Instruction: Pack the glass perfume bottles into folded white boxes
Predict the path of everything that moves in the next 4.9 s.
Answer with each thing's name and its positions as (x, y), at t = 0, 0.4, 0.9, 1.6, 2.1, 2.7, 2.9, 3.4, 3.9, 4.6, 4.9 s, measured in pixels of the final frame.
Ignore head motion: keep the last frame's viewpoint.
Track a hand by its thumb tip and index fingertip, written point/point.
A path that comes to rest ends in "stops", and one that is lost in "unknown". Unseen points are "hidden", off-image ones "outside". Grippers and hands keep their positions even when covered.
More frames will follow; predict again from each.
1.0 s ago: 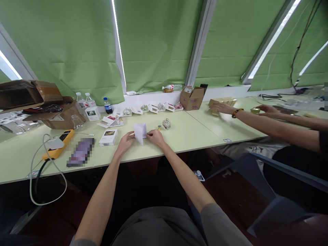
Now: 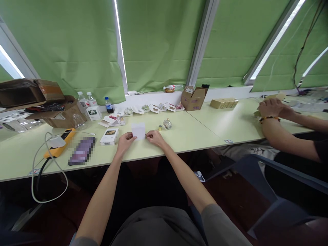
right hand: (149, 139)/(146, 138) (149, 139)/(146, 138) (149, 138)/(146, 138) (145, 136)/(143, 123) (144, 137)/(143, 125) (145, 135)/(144, 129) (145, 135)/(144, 130) (142, 136)/(144, 131) (140, 140)/(140, 135) stops

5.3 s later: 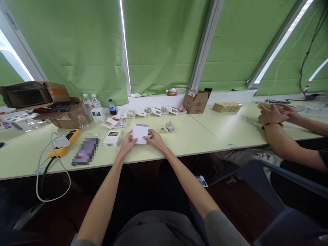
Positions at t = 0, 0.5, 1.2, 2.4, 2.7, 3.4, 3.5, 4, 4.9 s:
white folded cardboard insert: (140, 134) (142, 134) (142, 134) (144, 132) (145, 131) (146, 131) (146, 130) (151, 127) (152, 126)
white printed perfume box: (112, 138) (112, 138) (111, 137) (124, 135) (123, 133) (128, 132) (128, 130) (139, 130) (139, 137)
left hand: (138, 139)/(135, 131) (139, 138)/(139, 132) (125, 136)/(124, 132) (124, 134)/(114, 130) (122, 135)/(117, 132) (127, 135)/(124, 132) (127, 135)/(124, 132) (137, 133)/(134, 130) (137, 134)/(135, 128)
right hand: (145, 138)/(147, 131) (144, 139)/(145, 135) (145, 137)/(147, 135) (147, 136)/(148, 133) (148, 135)/(150, 131) (149, 134)/(150, 131) (149, 134)/(151, 130) (152, 131)/(154, 129) (154, 130)/(156, 127)

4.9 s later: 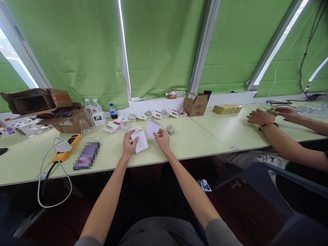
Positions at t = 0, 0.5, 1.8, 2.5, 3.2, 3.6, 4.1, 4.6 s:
white folded cardboard insert: (153, 129) (155, 123) (151, 123) (151, 121) (146, 121) (146, 121) (149, 121) (153, 124)
white printed perfume box: (139, 141) (140, 139) (141, 140) (141, 139) (142, 140) (143, 141) (143, 140) (137, 135)
left hand: (138, 138)/(135, 132) (140, 139)/(132, 134) (141, 140)/(135, 133) (141, 140)/(137, 133) (142, 140)/(141, 136) (142, 141)/(141, 135) (142, 141)/(141, 137) (137, 139)/(129, 129)
right hand: (155, 133)/(157, 130) (160, 128)/(158, 127) (156, 127)/(156, 129) (155, 125)/(155, 127) (150, 126)/(150, 123) (151, 126)/(152, 123) (154, 124)/(153, 122) (157, 127)/(158, 124)

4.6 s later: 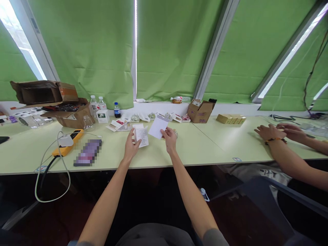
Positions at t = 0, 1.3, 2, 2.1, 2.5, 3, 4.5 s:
white folded cardboard insert: (158, 127) (143, 139) (144, 142) (144, 142) (145, 141) (155, 125) (150, 126)
white printed perfume box: (141, 136) (139, 132) (143, 133) (142, 134) (139, 135) (144, 140) (146, 141)
left hand: (141, 140)/(134, 129) (140, 138)/(140, 134) (142, 139)/(144, 136) (141, 138)/(144, 137) (135, 135)/(140, 136) (143, 142)/(140, 133) (142, 143)/(140, 132)
right hand: (162, 131)/(163, 128) (149, 137)/(148, 136) (147, 141)/(147, 141) (147, 142)/(147, 142) (147, 142)/(149, 142) (159, 127)/(159, 128) (153, 127)/(155, 127)

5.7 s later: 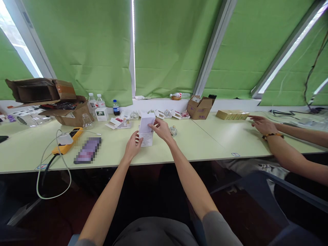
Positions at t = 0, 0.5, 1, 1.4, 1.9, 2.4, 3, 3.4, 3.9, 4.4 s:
white folded cardboard insert: (147, 124) (146, 125) (146, 126) (146, 127) (145, 128) (146, 128) (145, 128) stops
right hand: (150, 125)/(151, 123) (150, 124)/(150, 125) (151, 125)/(150, 124) (151, 125)/(150, 124) (151, 125)/(151, 123) (152, 124)/(151, 126) (151, 126)/(150, 127) (151, 126)/(150, 128) stops

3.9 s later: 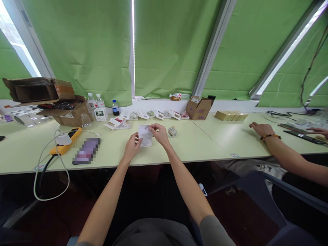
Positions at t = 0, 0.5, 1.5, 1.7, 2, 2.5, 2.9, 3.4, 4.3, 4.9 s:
white printed perfume box: (145, 139) (145, 139) (145, 138) (145, 138) (145, 138) (145, 136) (137, 132) (129, 134) (118, 138) (118, 138)
small gold bottle cap: hidden hidden hidden hidden hidden (165, 134) (165, 134) (165, 134) (153, 136) (145, 136)
right hand: (150, 128)/(149, 129) (149, 129)/(147, 129) (150, 130)/(148, 132) (154, 128)/(151, 129) (156, 129)/(156, 126) (151, 136)/(150, 132) (149, 140)/(148, 137) (150, 142)/(147, 141) (165, 134)/(167, 129) (147, 138)/(145, 134)

